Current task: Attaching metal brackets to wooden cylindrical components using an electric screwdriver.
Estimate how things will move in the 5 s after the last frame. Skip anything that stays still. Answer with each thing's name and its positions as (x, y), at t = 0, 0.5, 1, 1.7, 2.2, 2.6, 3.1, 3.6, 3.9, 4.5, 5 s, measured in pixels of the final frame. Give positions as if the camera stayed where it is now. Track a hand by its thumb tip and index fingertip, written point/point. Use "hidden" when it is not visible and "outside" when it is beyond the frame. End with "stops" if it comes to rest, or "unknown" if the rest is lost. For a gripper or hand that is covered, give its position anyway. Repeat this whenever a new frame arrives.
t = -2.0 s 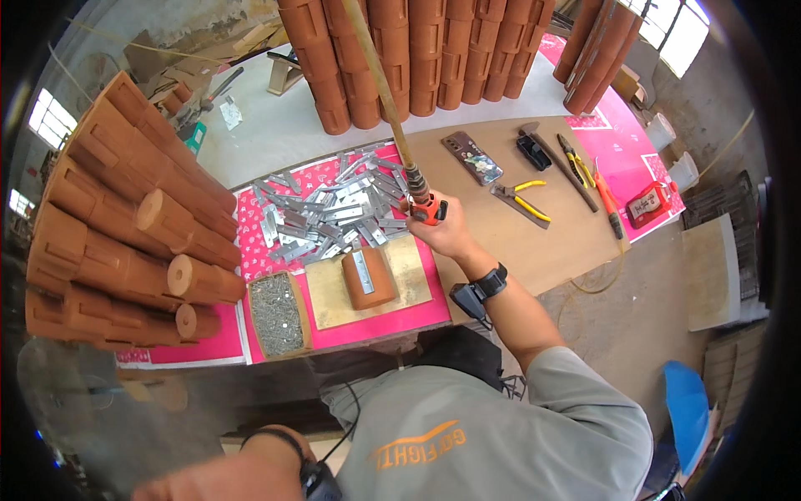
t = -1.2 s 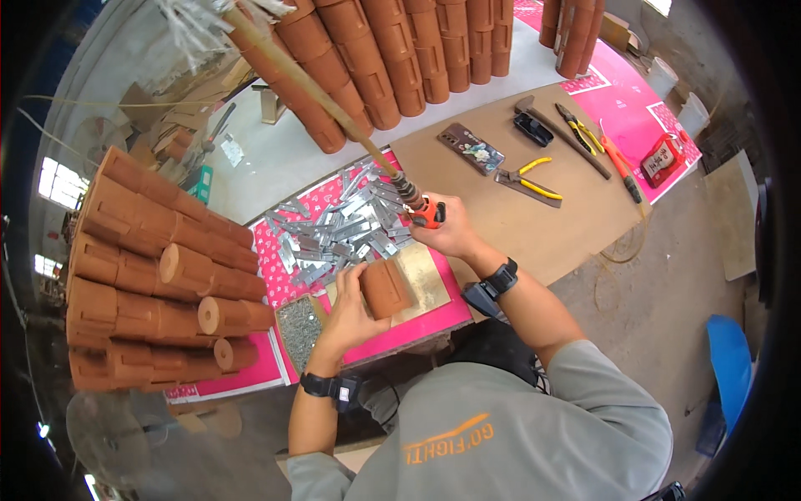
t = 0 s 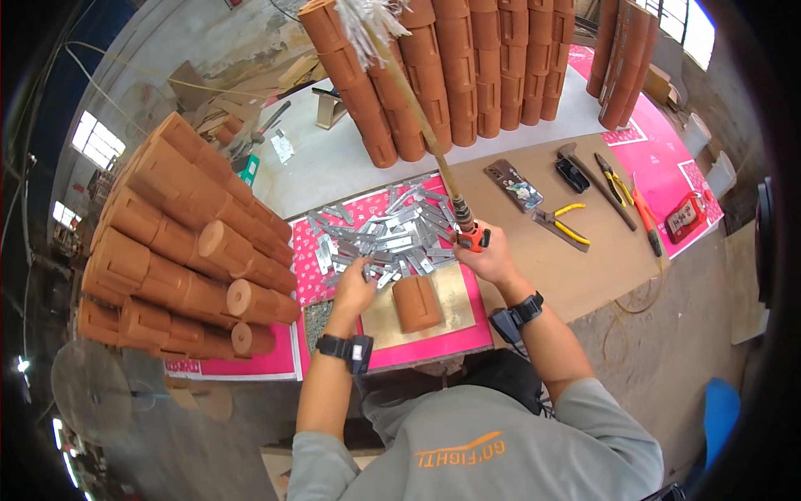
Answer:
orange power screwdriver: (471, 238) (471, 238) (469, 237) (474, 237) (485, 236) (477, 236) (487, 235) (453, 257) (446, 257) (442, 263) (433, 257)
flat metal bracket: hidden (409, 265) (411, 273) (415, 297) stops
small silver screw: hidden hidden hidden hidden hidden hidden hidden (417, 317) (428, 320) (430, 319) (425, 301)
left hand: (377, 283)/(368, 261) (413, 267)/(407, 245) (419, 271)/(414, 254) (428, 328)/(410, 274) (397, 331)/(375, 296) (339, 336)/(335, 332) (336, 334)/(332, 331) (412, 321)/(412, 310) (427, 325)/(428, 318) (430, 325)/(427, 320) (426, 308)/(420, 304)
right hand: (456, 249)/(455, 237) (455, 249)/(454, 238) (455, 250)/(454, 237) (457, 248)/(456, 238) (462, 248)/(462, 237) (459, 248)/(459, 236) (465, 247)/(463, 236) (418, 285)/(409, 267) (413, 280)/(404, 266) (409, 289)/(401, 274) (404, 275)/(398, 260)

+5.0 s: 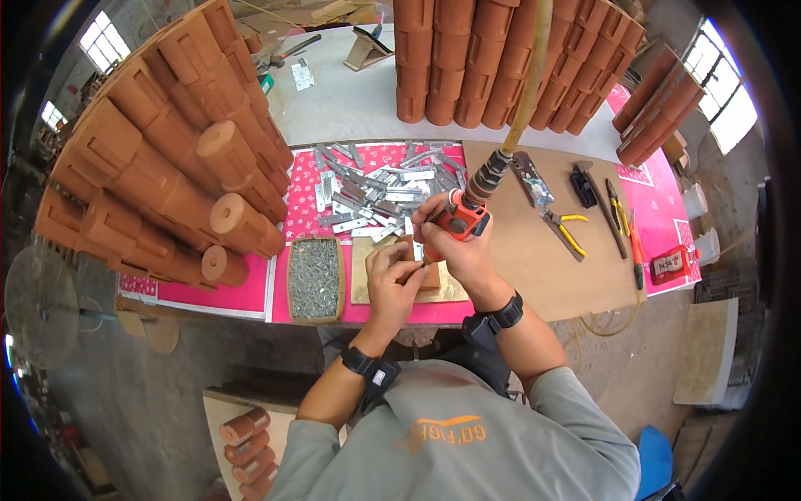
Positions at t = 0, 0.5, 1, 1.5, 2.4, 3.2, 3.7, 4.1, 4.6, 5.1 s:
orange power screwdriver: (462, 218) (462, 216) (459, 222) (451, 221) (450, 220) (475, 205) (471, 211) (473, 211) (459, 195) (458, 195)
small silver screw: hidden hidden hidden hidden hidden (416, 268) (420, 268) (422, 268) (421, 242) (423, 240)
left hand: (424, 272)/(419, 266) (428, 282)/(414, 257) (435, 291)/(403, 247) (327, 277)/(322, 271) (318, 272)/(314, 268) (411, 275)/(416, 266) (418, 277)/(420, 269) (421, 273)/(417, 268) (420, 248)/(417, 242) (422, 256)/(419, 242)
right hand: (426, 229)/(425, 211) (427, 229)/(423, 213) (421, 235)/(422, 228) (418, 235)/(416, 222) (418, 233)/(417, 221) (441, 215)/(436, 200) (437, 223)/(434, 211) (436, 224)/(434, 212) (427, 203)/(426, 191) (426, 205)/(424, 192)

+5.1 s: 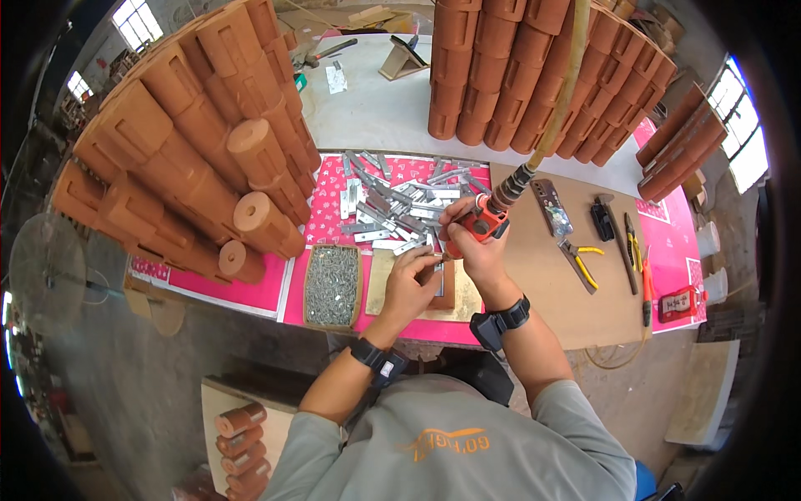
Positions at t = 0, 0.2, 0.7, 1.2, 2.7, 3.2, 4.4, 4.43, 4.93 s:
orange power screwdriver: (483, 220) (483, 219) (486, 219) (486, 219) (483, 241) (480, 244) (503, 214) (501, 212) hidden
brown wooden cylinder: (439, 283) (439, 283) (439, 283) (439, 283) (441, 281) (439, 284) (287, 439) (285, 447) outside
flat metal bracket: (439, 278) (439, 278) (439, 278) (439, 278) (452, 274) (445, 281) (288, 439) (289, 444) hidden
left hand: (439, 274)/(438, 260) (439, 273)/(437, 259) (439, 268)/(437, 260) (440, 275)/(436, 256) (429, 311)/(426, 250) (430, 312)/(421, 257) (309, 424)/(281, 423) (306, 431)/(279, 433) outside
right hand: (451, 227)/(450, 214) (453, 225)/(450, 215) (455, 224)/(454, 212) (453, 226)/(452, 214) (460, 249)/(461, 237) (456, 249)/(459, 240) (483, 217)/(482, 205) (483, 215)/(481, 204) (479, 198)/(477, 186)

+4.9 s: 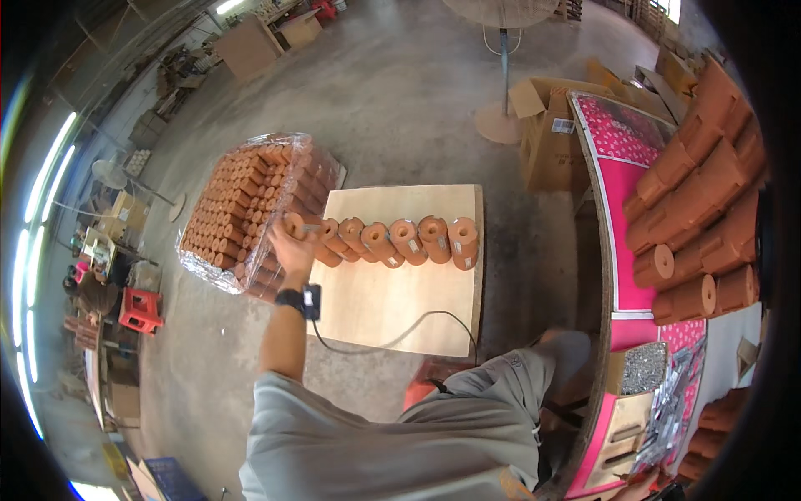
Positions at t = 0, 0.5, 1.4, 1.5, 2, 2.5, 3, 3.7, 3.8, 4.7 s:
orange power screwdriver: hidden hidden hidden hidden (644, 488) (633, 480) (639, 469) (638, 470) (639, 468) (636, 475)
brown wooden cylinder: (696, 297) (696, 297) (696, 297) (696, 297) (696, 297) (694, 292) (698, 321) (623, 448) stops
left hand: (313, 234)/(282, 213) (297, 231)/(269, 210) (303, 235)/(279, 213) (317, 234)/(300, 208) (520, 235)/(536, 214) (679, 310)/(700, 284) (678, 330)/(699, 314) (587, 441)/(613, 452) (596, 441)/(641, 444) (635, 409)/(647, 403)
right hand: (659, 462)/(666, 458) (659, 464)/(665, 461) (652, 478)/(659, 475) (652, 497)/(651, 493) (646, 471)/(649, 471) (636, 463)/(639, 464) stops

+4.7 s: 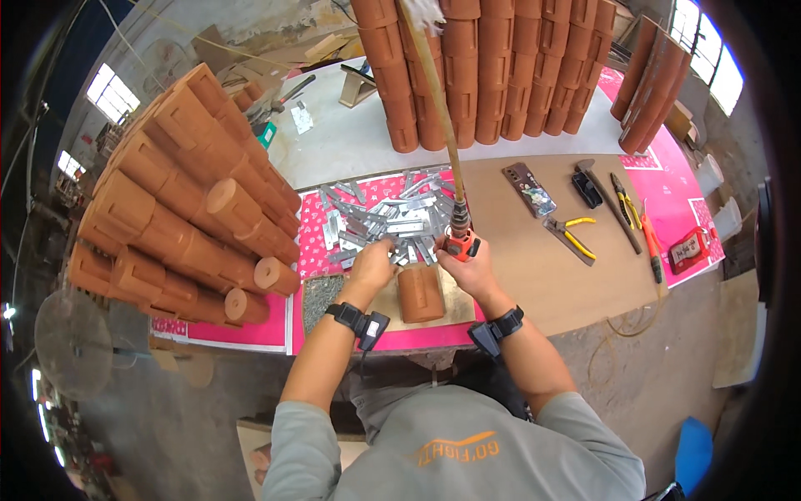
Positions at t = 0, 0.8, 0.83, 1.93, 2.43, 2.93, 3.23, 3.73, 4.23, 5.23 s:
orange power screwdriver: (461, 243) (457, 247) (459, 246) (459, 245) (460, 245) (461, 244) (462, 244) (477, 232) (451, 254) (454, 262)
flat metal bracket: (396, 252) (411, 263) (411, 263) (419, 287) stops
left hand: (395, 267)/(390, 249) (414, 262)/(408, 240) (414, 262)/(408, 240) (429, 317)/(410, 262) (333, 315)/(327, 308) (327, 311)/(322, 311) (322, 309)/(317, 311) (374, 312)/(378, 303) (415, 324)/(419, 320) (429, 321)/(423, 315)
right hand: (437, 254)/(441, 243) (435, 256)/(438, 244) (435, 256)/(438, 244) (437, 255)/(440, 246) (438, 255)/(440, 243) (439, 253)/(441, 245) (439, 253)/(439, 245) (448, 248)/(445, 239) (414, 273)/(413, 258) (419, 281)/(414, 270)

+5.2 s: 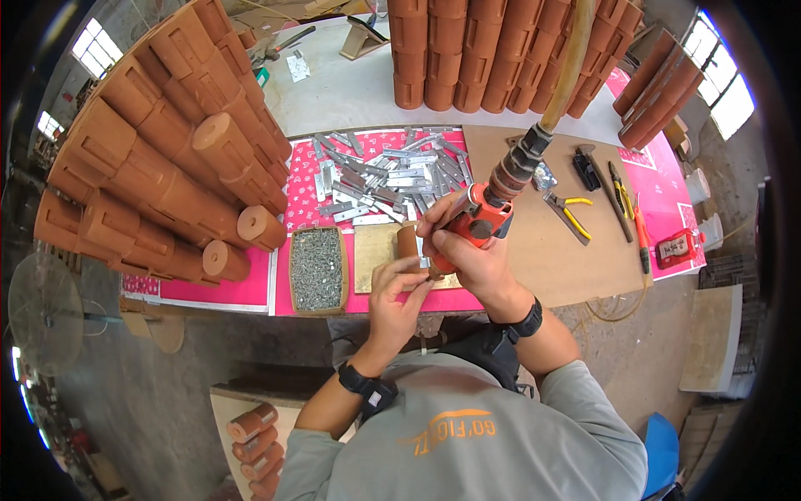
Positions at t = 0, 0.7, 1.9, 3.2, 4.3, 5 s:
orange power screwdriver: (478, 219) (453, 203) (434, 207) (469, 207) (471, 207) (449, 185)
small silver screw: (428, 277) (425, 254) hidden hidden hidden hidden
small silver screw: hidden hidden hidden (415, 273) (423, 257) (419, 236)
left hand: (428, 284)/(422, 277) (429, 263)/(419, 248) (327, 274)/(317, 258) (410, 278)/(410, 269) (423, 268)/(419, 263) (422, 244)/(418, 234)
right hand: (437, 237)/(433, 224) (421, 215)/(417, 204) (405, 227)/(400, 210) (420, 231)/(416, 213) (421, 219)/(421, 207) (414, 195)/(412, 181)

